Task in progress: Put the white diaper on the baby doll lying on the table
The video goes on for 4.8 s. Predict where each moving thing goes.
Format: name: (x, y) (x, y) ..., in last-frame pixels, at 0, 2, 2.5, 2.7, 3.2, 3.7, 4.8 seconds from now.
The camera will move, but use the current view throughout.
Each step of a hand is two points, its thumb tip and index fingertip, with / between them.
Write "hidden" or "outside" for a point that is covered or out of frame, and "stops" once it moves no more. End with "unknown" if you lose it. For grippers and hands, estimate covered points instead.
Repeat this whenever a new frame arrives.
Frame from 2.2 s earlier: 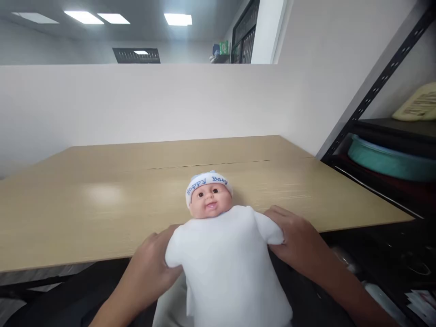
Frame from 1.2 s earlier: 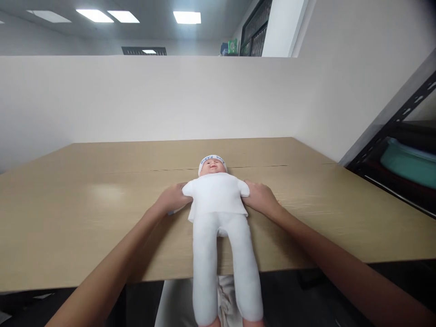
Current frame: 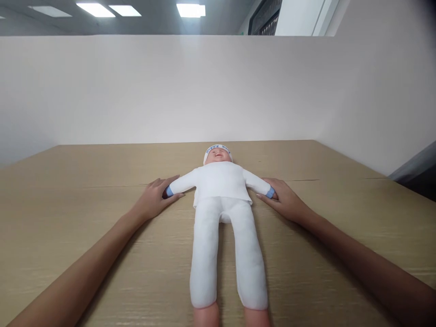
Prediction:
baby doll in white clothes: (222, 193) (232, 207) (232, 207) (232, 207) (232, 207) (229, 199) (228, 200)

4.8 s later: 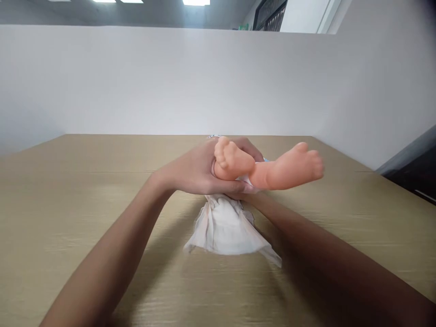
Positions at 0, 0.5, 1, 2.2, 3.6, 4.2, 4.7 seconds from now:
white diaper: hidden (231, 229) (231, 229) (231, 224) (222, 179) (222, 179) (223, 183)
left hand: (250, 191)/(263, 170) (257, 207)/(276, 188) (197, 240)/(216, 227) (215, 281)/(217, 235) (211, 156)/(204, 169) (211, 156)/(209, 167) (212, 158)/(211, 169)

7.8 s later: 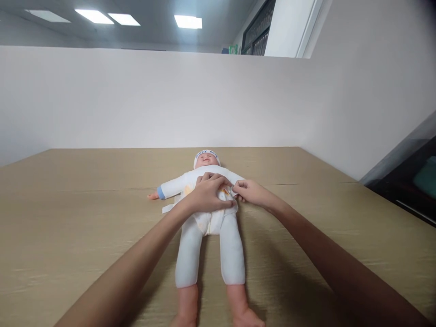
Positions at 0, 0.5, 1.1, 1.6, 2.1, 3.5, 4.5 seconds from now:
left hand: (234, 205)/(232, 189) (234, 204)/(231, 190) (234, 205)/(233, 188) (175, 194)/(172, 194) (176, 208)/(168, 212) (197, 187)/(197, 179) (197, 188)/(193, 186)

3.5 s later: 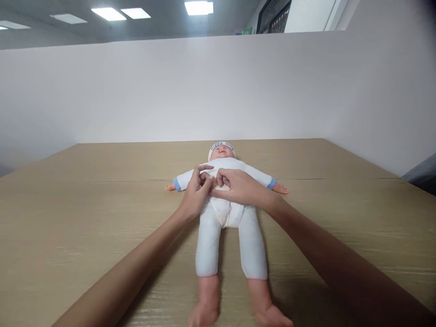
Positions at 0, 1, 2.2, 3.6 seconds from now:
left hand: (213, 177)/(212, 169) (213, 178)/(208, 177) (218, 220)/(217, 227) (221, 214)/(223, 211)
right hand: (211, 192)/(224, 188) (220, 185)/(230, 190) (239, 239)/(232, 223) (234, 224)/(245, 233)

